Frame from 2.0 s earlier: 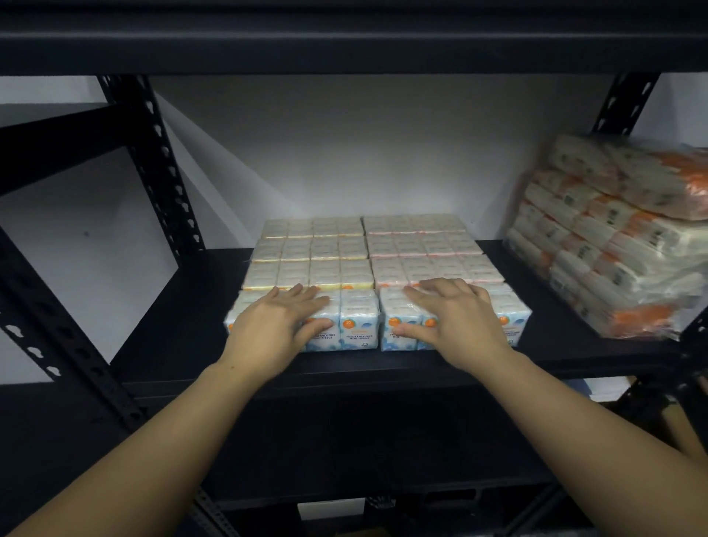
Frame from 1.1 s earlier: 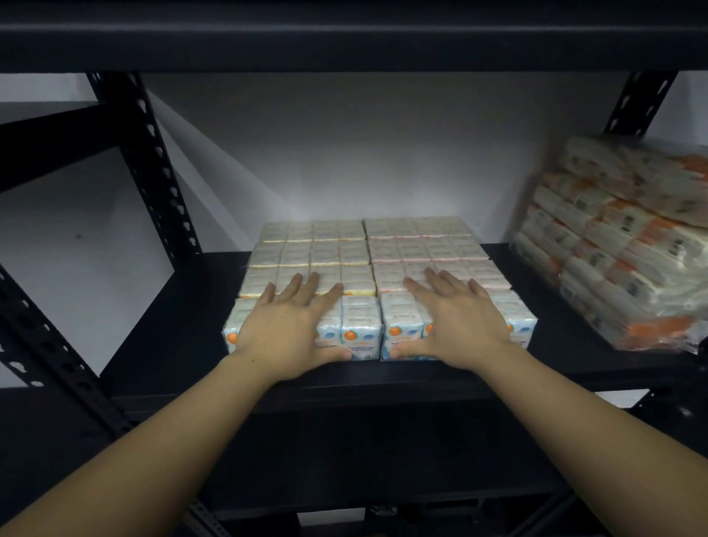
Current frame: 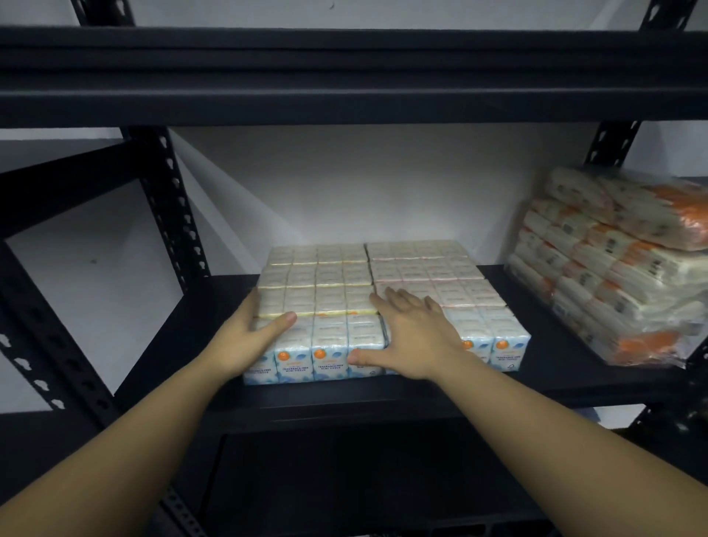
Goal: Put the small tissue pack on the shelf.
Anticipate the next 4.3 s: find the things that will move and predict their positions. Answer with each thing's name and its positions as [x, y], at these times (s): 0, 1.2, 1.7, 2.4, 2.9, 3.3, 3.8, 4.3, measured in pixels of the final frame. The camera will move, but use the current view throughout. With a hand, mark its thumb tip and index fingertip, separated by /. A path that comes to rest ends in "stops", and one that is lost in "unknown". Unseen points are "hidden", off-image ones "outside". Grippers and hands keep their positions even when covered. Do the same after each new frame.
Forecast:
blue tissue multipack: [314, 349] [355, 347] stops
blue tissue multipack: [456, 340] [496, 338] stops
yellow tissue multipack: [315, 300] [350, 300] [350, 300] [350, 300] [350, 300] [350, 300] [353, 301] [354, 304]
yellow tissue multipack: [316, 273] [316, 273] [316, 274] [321, 277] [347, 274] [354, 273] stops
yellow tissue multipack: [317, 254] [317, 254] [315, 250] [320, 251] [344, 251] [352, 251] stops
pink tissue multipack: [439, 293] [476, 293] stops
pink tissue multipack: [425, 269] [425, 269] [425, 269] [427, 271] [452, 269] [461, 268] stops
pink tissue multipack: [416, 249] [416, 249] [413, 248] [416, 249] [438, 248] [446, 246] stops
left hand: [297, 313]/[278, 284] [311, 299]/[274, 273] [299, 280]/[287, 269] [300, 254]/[298, 257] [318, 243]/[319, 254] [315, 236]/[327, 257] [320, 268]/[304, 260] [307, 268]/[324, 279]
right hand: [348, 355]/[371, 288] [388, 346]/[401, 283] [339, 315]/[368, 276] [363, 312]/[390, 272] [363, 310]/[398, 269] [362, 310]/[399, 269] [390, 295]/[419, 257] [413, 297]/[439, 271]

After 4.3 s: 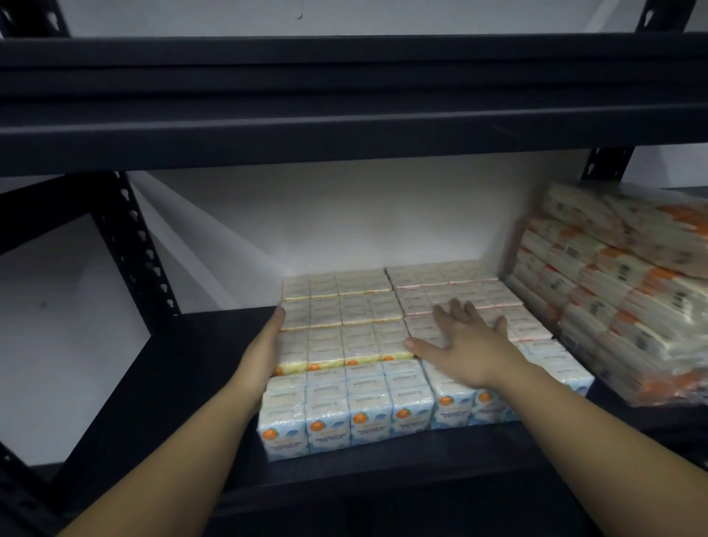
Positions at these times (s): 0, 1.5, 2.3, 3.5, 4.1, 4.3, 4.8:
left hand: [285, 309]/[306, 318] [374, 418]/[358, 339] [398, 409]/[382, 340] [415, 406]/[383, 327] [321, 296]/[308, 296] [330, 300]/[313, 297] [348, 337]/[331, 297]
right hand: [408, 338]/[435, 302] [439, 364]/[431, 326] [453, 399]/[428, 342] [448, 382]/[435, 322] [399, 360]/[406, 307] stops

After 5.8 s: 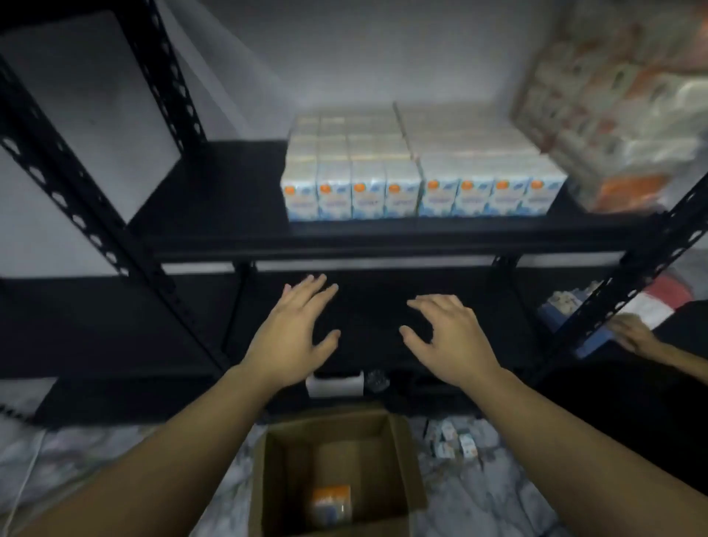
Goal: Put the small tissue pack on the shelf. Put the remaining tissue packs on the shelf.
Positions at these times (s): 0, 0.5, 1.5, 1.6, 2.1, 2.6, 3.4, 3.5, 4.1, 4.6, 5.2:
flat orange and white tissue pack: [330, 505] [330, 505] [327, 501] [327, 500] [326, 481] [312, 464] [284, 420] [275, 392] [203, 221] [206, 199] [218, 174]
left hand: [341, 328]/[336, 280] [323, 473]/[320, 448] [335, 519]/[339, 482] [335, 518]/[341, 480] [338, 502]/[334, 462] [321, 492]/[317, 444] [312, 447]/[281, 374] [305, 420]/[268, 349] [237, 246]/[204, 184] [233, 217]/[236, 182] [252, 179]/[245, 159]
right hand: [404, 326]/[408, 300] [385, 457]/[395, 443] [368, 458]/[396, 424] [369, 458]/[395, 424] [369, 458]/[396, 425] [367, 448]/[387, 429] [356, 387]/[363, 357] [347, 366]/[356, 336] [305, 183]/[329, 155] [309, 187]/[334, 163] [314, 191]/[336, 164]

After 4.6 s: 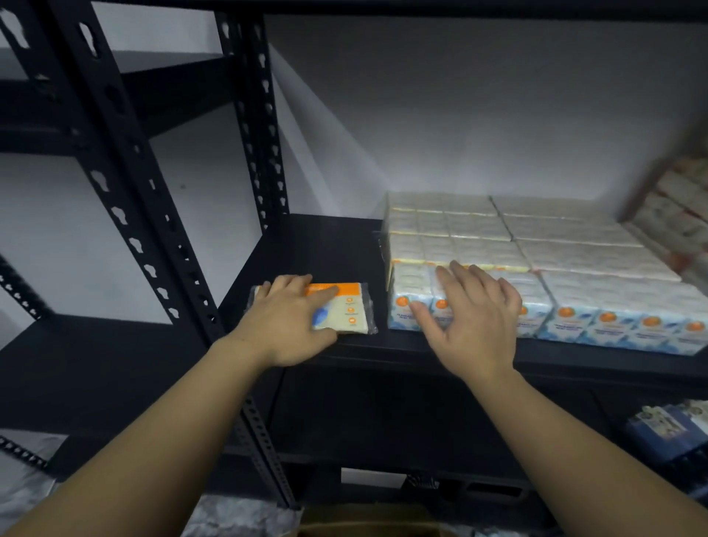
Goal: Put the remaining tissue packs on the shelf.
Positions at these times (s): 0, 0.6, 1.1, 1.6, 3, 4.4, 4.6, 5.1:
flat orange and white tissue pack: [313, 308] [314, 270] [322, 234] [323, 231] stops
left hand: [336, 327]/[334, 279] [347, 275]/[336, 247] [348, 236]/[339, 215] [358, 249]/[344, 228] [440, 406]/[415, 349] outside outside outside
right hand: [420, 300]/[444, 272] [423, 303]/[447, 274] [422, 303]/[445, 274] [422, 304]/[445, 274] [469, 352]/[480, 305] outside outside outside

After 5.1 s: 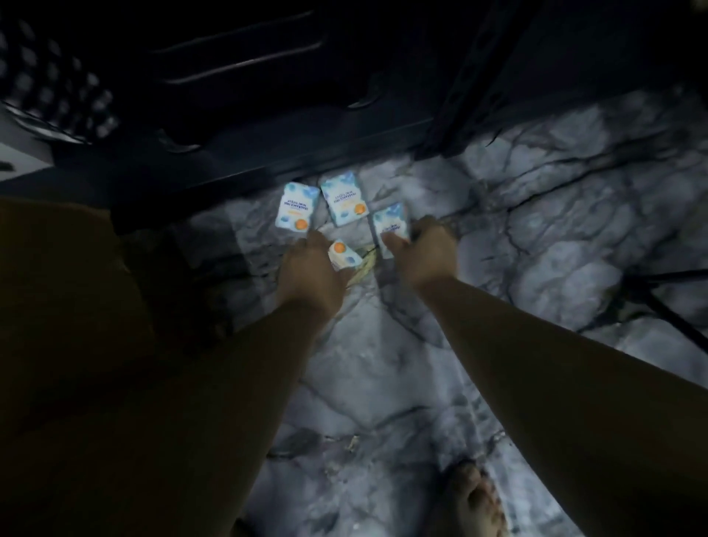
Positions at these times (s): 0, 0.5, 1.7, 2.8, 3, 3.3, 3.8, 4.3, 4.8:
small blue pocket tissue pack: [343, 257] [165, 407] hidden hidden hidden hidden hidden hidden hidden
small blue pocket tissue pack: [391, 229] [499, 273] hidden hidden hidden hidden hidden hidden hidden
left hand: [354, 270]/[326, 248] [290, 353]/[247, 341] unknown
right hand: [388, 234]/[407, 240] [491, 235]/[482, 271] unknown

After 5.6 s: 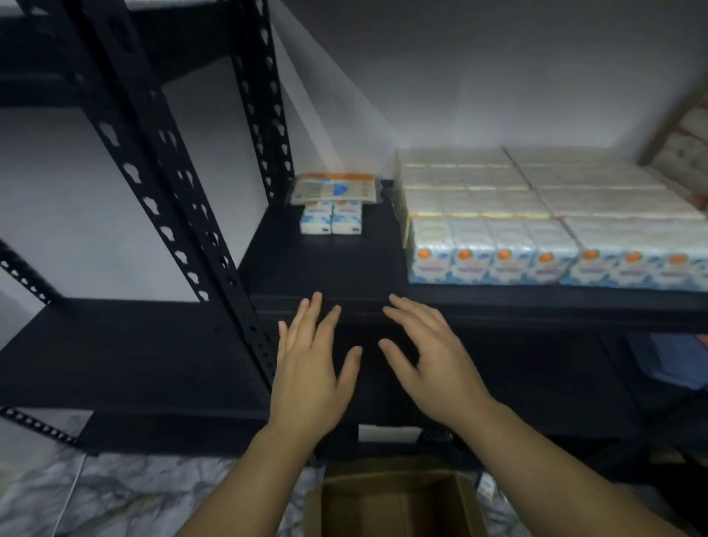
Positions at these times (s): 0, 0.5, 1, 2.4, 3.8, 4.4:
small blue pocket tissue pack: [486, 485] [486, 485] [486, 485] [516, 510] [429, 441] [309, 294]
small blue pocket tissue pack: [518, 494] [518, 494] [518, 494] [544, 517] [495, 441] [359, 304]
left hand: [358, 345]/[338, 304] [531, 519]/[497, 471] outside/[547, 520] [523, 517]/[508, 510] [433, 446]/[416, 437] [310, 301]/[304, 284]
right hand: [383, 344]/[383, 310] [614, 521]/[604, 487] outside [535, 515]/[540, 523] [482, 427]/[488, 397] [360, 293]/[374, 275]

